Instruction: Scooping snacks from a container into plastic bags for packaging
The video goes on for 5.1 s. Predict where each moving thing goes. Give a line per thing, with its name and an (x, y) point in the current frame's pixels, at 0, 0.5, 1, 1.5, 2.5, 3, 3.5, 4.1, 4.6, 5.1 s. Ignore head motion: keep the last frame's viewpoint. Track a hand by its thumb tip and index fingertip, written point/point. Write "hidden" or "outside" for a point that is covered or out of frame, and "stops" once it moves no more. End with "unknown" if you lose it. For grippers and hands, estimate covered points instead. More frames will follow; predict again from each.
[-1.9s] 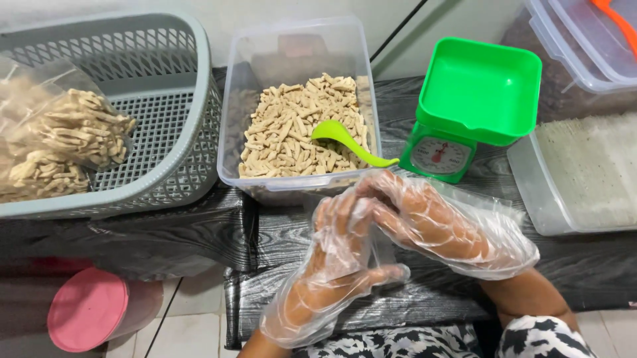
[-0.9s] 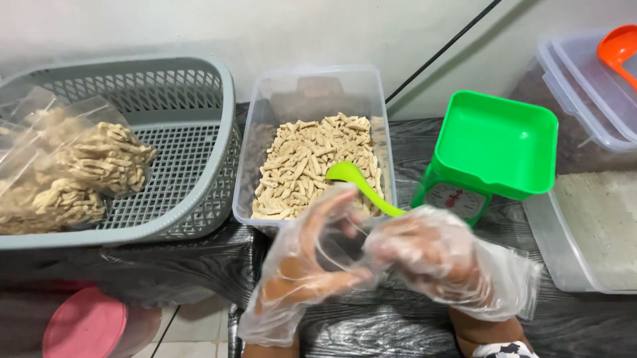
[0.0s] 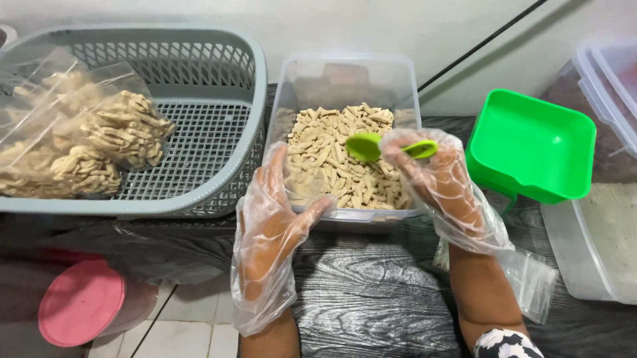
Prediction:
lime green plastic ladle: (386, 148) (374, 145) (384, 152) (381, 160) (372, 174) (391, 139) (379, 169) (387, 168) (403, 160) (388, 162)
right hand: (384, 150)/(384, 145) (386, 151)/(379, 145) (393, 148)/(385, 149) (393, 143)/(382, 155) (418, 213)/(410, 196) (418, 179)/(413, 169) (399, 171)/(384, 174) (413, 139)/(401, 154) (456, 126)/(439, 141) (461, 185)/(438, 168)

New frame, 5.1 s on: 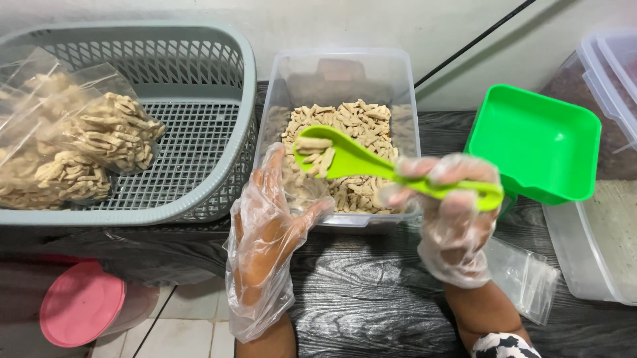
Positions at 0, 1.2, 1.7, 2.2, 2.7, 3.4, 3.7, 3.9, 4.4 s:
lime green plastic ladle: (380, 169) (380, 167) (387, 163) (398, 148) (372, 177) (373, 172) (378, 168) (378, 163) (381, 162)
right hand: (456, 195)/(433, 175) (408, 161)/(392, 169) (439, 124)/(420, 136) (488, 137)/(462, 136) (434, 238)/(418, 223) (407, 165)/(386, 175) (405, 147)/(393, 160) (403, 137)/(397, 146) (412, 135)/(400, 150)

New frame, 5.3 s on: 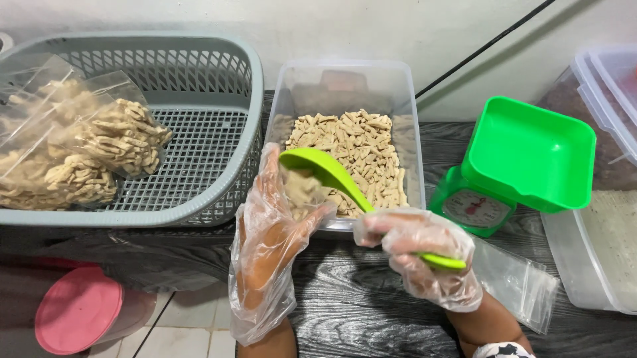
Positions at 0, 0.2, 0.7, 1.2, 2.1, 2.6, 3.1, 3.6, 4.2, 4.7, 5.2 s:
lime green plastic ladle: (354, 194) (374, 195) (356, 170) (362, 173) (380, 178) (385, 176) (405, 161) (362, 189) (382, 163) (397, 171) (378, 175)
right hand: (403, 256)/(391, 242) (422, 265)/(395, 238) (371, 184)/(355, 183) (389, 175)/(376, 175) (407, 156)/(398, 165) (418, 148)/(408, 157) (479, 139)/(461, 142) (427, 251)/(418, 244) (392, 165)/(383, 170) (409, 161)/(403, 172) (407, 154)/(395, 166)

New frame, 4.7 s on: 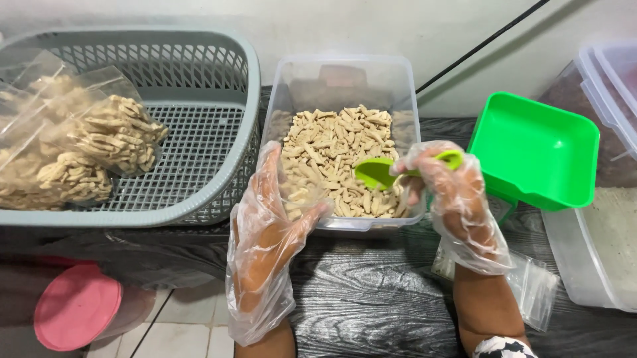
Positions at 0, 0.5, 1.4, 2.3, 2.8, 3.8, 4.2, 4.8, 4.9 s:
lime green plastic ladle: (398, 168) (379, 172) (395, 172) (392, 175) (390, 186) (355, 177) (367, 180) (385, 179) (389, 176)
left hand: (329, 205)/(269, 144) (329, 204)/(271, 144) (329, 205)/(270, 145) (337, 205)/(278, 144) (332, 202)/(266, 139) (317, 195)/(260, 145) (327, 200)/(263, 143) stops
right hand: (411, 158)/(404, 169) (409, 151)/(397, 162) (447, 134)/(429, 140) (487, 211)/(462, 190) (467, 270)/(436, 251) (376, 192)/(365, 190) (390, 174)/(385, 180) (415, 143)/(406, 159) (420, 142)/(408, 155)

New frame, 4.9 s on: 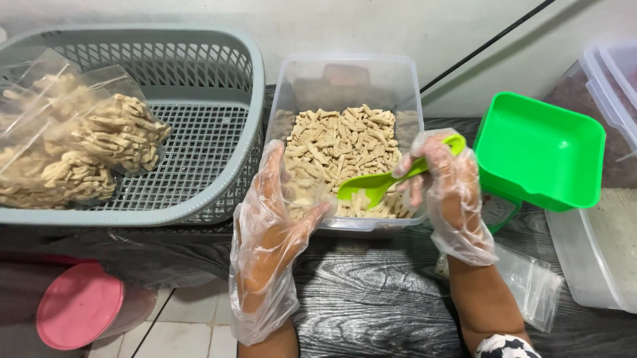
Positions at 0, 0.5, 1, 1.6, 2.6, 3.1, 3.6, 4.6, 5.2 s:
lime green plastic ladle: (394, 177) (408, 170) (417, 162) (411, 153) (419, 174) (421, 171) (410, 166) (384, 184) (402, 196)
left hand: (330, 204)/(273, 144) (337, 210)/(279, 145) (343, 208)/(286, 145) (339, 206)/(273, 140) (337, 208)/(274, 143) (335, 206)/(277, 142) (336, 207)/(278, 143) (344, 207)/(278, 142) (340, 202)/(272, 140)
right hand: (427, 143)/(414, 156) (470, 129)/(453, 136) (521, 193)/(500, 168) (450, 183)/(436, 174) (440, 160)/(441, 169) (453, 140)/(452, 155) (457, 126)/(441, 136) (459, 229)/(453, 213) (478, 279)/(446, 261)

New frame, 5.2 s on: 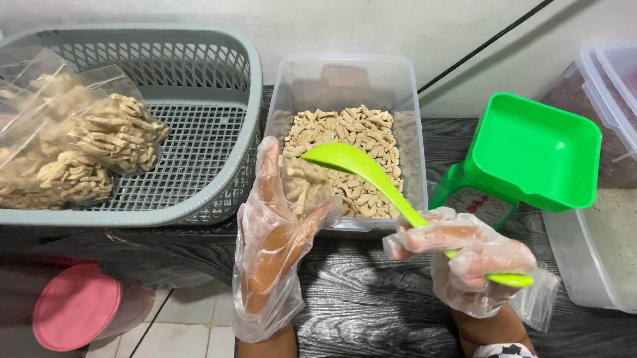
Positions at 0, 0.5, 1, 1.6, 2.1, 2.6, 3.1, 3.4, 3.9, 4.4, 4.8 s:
lime green plastic ladle: (396, 197) (430, 186) (418, 176) (384, 180) (385, 175) (392, 166) (412, 156) (395, 181) (404, 179) (387, 182) (387, 177)
small clear plastic bag: (308, 190) (284, 213) (288, 214) (300, 196) (305, 195) (306, 196) (310, 198) (312, 198) (297, 199) (297, 196) (302, 195)
left hand: (336, 203)/(267, 141) (316, 231)/(250, 170) (322, 214)/(269, 159) (329, 201)/(262, 145) (329, 201)/(270, 143) (330, 205)/(270, 145) (334, 208)/(280, 147) (338, 209)/(280, 146) (327, 198)/(261, 146) (326, 199)/(254, 143) (331, 206)/(268, 143)
right hand: (471, 279)/(440, 261) (527, 261)/(518, 252) (476, 222)/(453, 197) (407, 165)/(407, 175) (414, 139)/(410, 148) (444, 130)/(435, 135) (505, 148)/(488, 143) (486, 226)/(471, 204) (468, 232)/(455, 222) (413, 173)/(414, 173) (425, 134)/(419, 143)

